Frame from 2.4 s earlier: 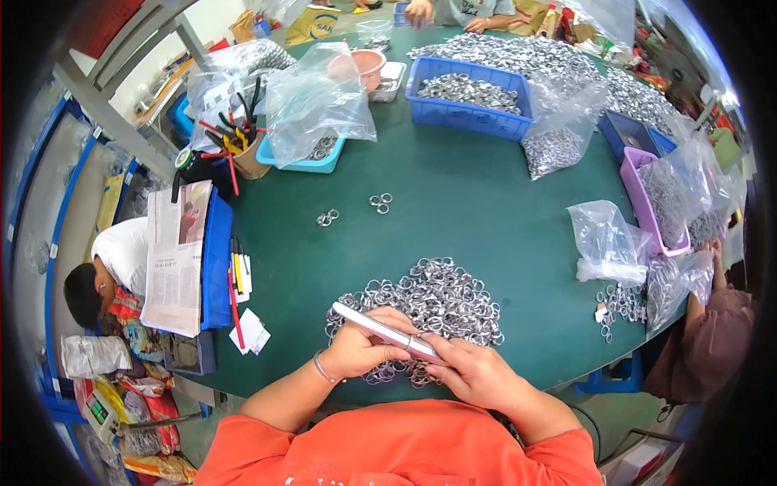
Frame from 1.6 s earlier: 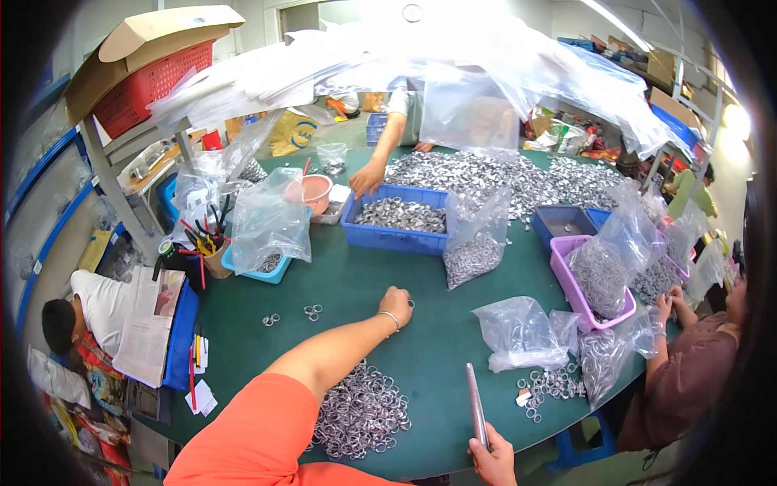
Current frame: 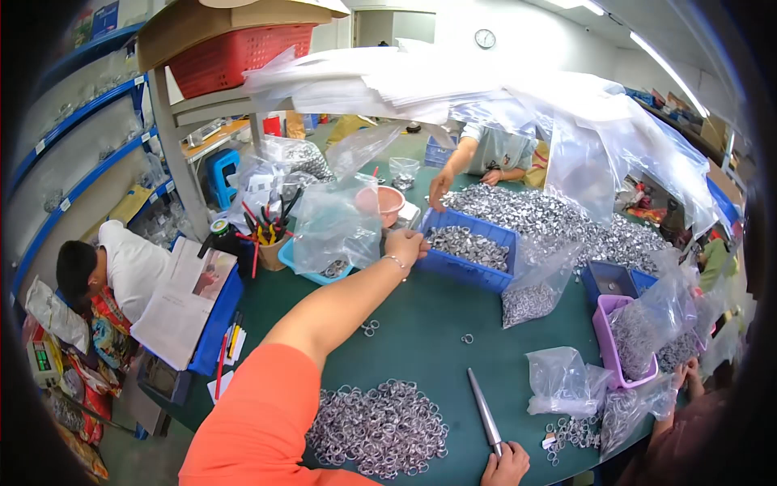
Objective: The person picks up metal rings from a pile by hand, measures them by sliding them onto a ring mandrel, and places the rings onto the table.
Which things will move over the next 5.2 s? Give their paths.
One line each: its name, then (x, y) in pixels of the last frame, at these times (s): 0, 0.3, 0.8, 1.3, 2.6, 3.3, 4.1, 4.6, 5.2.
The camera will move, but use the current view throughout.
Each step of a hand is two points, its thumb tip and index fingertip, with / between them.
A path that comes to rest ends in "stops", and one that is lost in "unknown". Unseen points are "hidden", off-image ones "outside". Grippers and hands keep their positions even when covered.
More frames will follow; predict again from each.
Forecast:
tapered metal ring mandrel: (484, 413) (484, 415) (486, 418) (481, 405) (417, 421) (394, 442) (370, 440) (367, 444) (423, 440)
silver metal ring: hidden hidden hidden hidden (352, 412) (341, 396) (356, 425) (354, 429) (312, 324)
left hand: (421, 235)/(423, 240) (439, 209)/(444, 212) (473, 263)/(470, 265) (394, 387)/(393, 383) (343, 403)/(352, 416) (328, 391)/(338, 395) (352, 434)/(354, 410) (352, 440)/(359, 425) (312, 329)/(310, 316)
right hand: (496, 457)/(507, 446) (495, 458)/(505, 447) (492, 464)/(509, 448) (486, 437)/(499, 426) (427, 462)/(424, 455) (405, 475)/(413, 459) (394, 477)/(398, 457) (395, 477)/(397, 457) (434, 475)/(436, 460)

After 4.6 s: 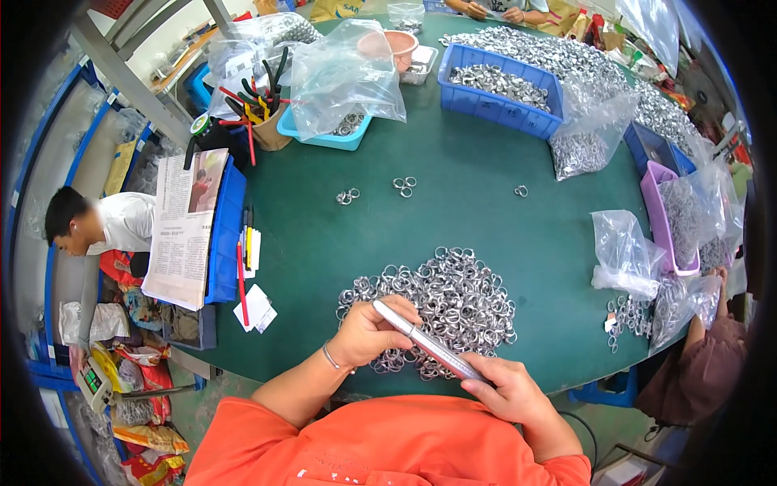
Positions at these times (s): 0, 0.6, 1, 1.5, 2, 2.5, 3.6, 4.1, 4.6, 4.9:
tapered metal ring mandrel: (429, 344) (487, 326) (491, 323) (474, 327) (459, 271) (458, 274) (504, 284) (481, 287) (479, 279) (485, 281)
silver metal ring: (412, 330) (334, 201) (338, 194) stops
silver metal ring: hidden hidden hidden (385, 281) (428, 326) (439, 327) hidden (436, 333) (447, 348) (445, 346)
left hand: (409, 343)/(416, 321) (335, 208)/(329, 192) (389, 254)/(386, 244) (387, 275)/(390, 272) (421, 319)/(425, 315) (422, 321)/(433, 313) (417, 338)/(418, 330) (425, 335)/(432, 331) (433, 346)/(440, 335) (428, 336)/(435, 334)
right hand: (466, 383)/(464, 355) (504, 370)/(505, 351) (503, 368)/(508, 348) (493, 371)/(499, 349) (436, 345)/(456, 308) (441, 343)/(461, 307) (482, 343)/(498, 314) (465, 356)/(477, 321) (456, 351)/(471, 313) (453, 350)/(471, 317)

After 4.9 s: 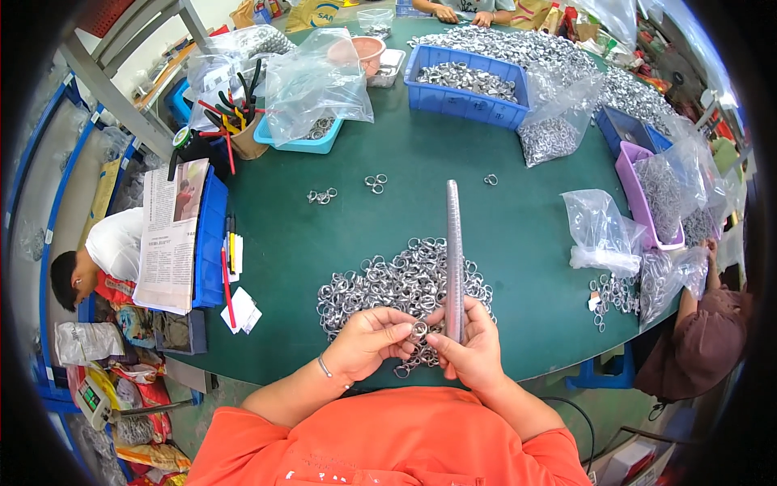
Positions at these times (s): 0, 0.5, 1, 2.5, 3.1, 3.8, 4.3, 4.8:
tapered metal ring mandrel: (455, 265) (454, 266) (452, 270) (450, 314) (453, 310) (436, 317) (428, 321) (405, 320)
silver metal ring: (420, 329) (421, 328) (393, 306) (311, 212) (311, 202) stops
silver metal ring: hidden hidden hidden hidden hidden (375, 280) (372, 275) (397, 314)
left hand: (404, 323)/(412, 321) (408, 329)/(414, 327) (382, 302)/(393, 295) (315, 221)/(309, 208) (367, 265)/(369, 261) (372, 280)/(372, 273) (364, 281)/(367, 263) (393, 323)/(397, 296)
right hand: (430, 334)/(445, 301) (431, 331)/(441, 302) (442, 331)/(446, 304) (470, 358)/(471, 329) (472, 355)/(474, 327) (456, 361)/(456, 333) (452, 363)/(452, 333) (442, 361)/(439, 330)

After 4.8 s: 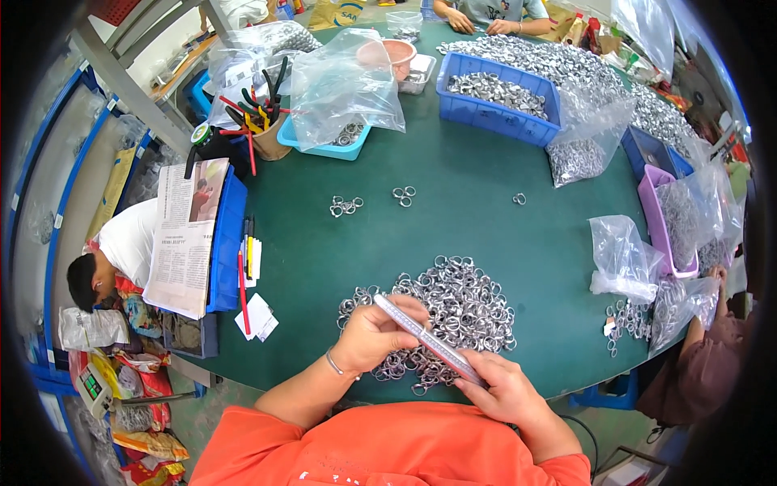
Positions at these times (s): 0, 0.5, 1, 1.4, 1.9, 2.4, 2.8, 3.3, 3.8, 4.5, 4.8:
tapered metal ring mandrel: (429, 340) (422, 346) (427, 339) (426, 335) (433, 337) (429, 340) (419, 348) (510, 309) (526, 299) (504, 295) (509, 304)
silver metal ring: (421, 334) (417, 342) (423, 334) (421, 330) (378, 286) (382, 302) (417, 347) (510, 300) (527, 291) (506, 291) (509, 290)
left hand: (416, 343)/(422, 317) (414, 355)/(420, 333) (420, 346)/(422, 325) (417, 341)/(422, 320) (366, 278)/(371, 274) (379, 309)/(385, 290) (416, 363)/(423, 340) (504, 307)/(512, 293) (528, 295)/(531, 288) (505, 292)/(509, 289) (497, 285)/(504, 287)
right hand: (461, 382)/(461, 352) (457, 385)/(455, 355) (457, 383)/(453, 352) (459, 382)/(456, 348) (464, 379)/(462, 347) (462, 383)/(461, 350) (460, 386)/(454, 354) (510, 366)/(509, 338) (520, 354)/(515, 330) (500, 354)/(494, 323) (533, 349)/(494, 340)

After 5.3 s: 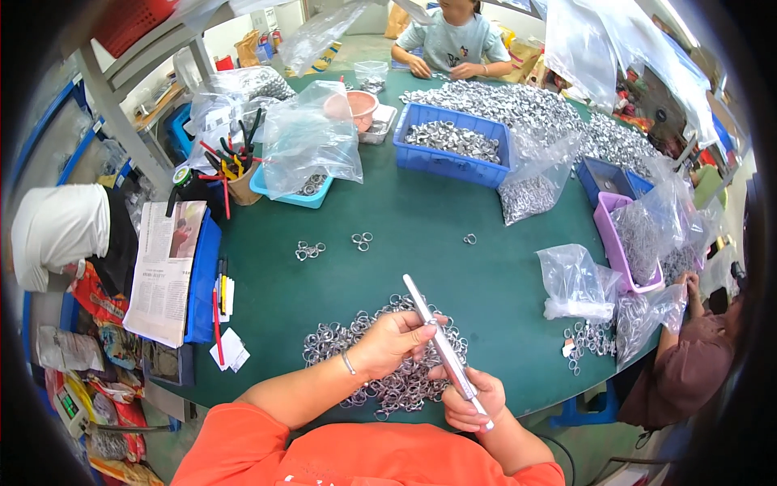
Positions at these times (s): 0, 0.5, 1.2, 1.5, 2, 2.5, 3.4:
tapered metal ring mandrel: (439, 341) (391, 388) (392, 357) (296, 370) (202, 435) (213, 449) (227, 335)
silver metal ring: (431, 323) (392, 392) (382, 345) (276, 354) hidden hidden hidden
left hand: (433, 329)/(444, 321) (392, 413)/(406, 383) (362, 356)/(342, 328) (368, 428)/(364, 414) (193, 441)/(220, 430) (212, 455)/(229, 445) (225, 330)/(244, 342)
right hand: (472, 368)/(431, 371) (433, 420)/(398, 415) (426, 391)/(397, 398) (332, 393)/(321, 390) (257, 316)/(251, 313) (240, 313)/(239, 307) (265, 196)/(272, 188)

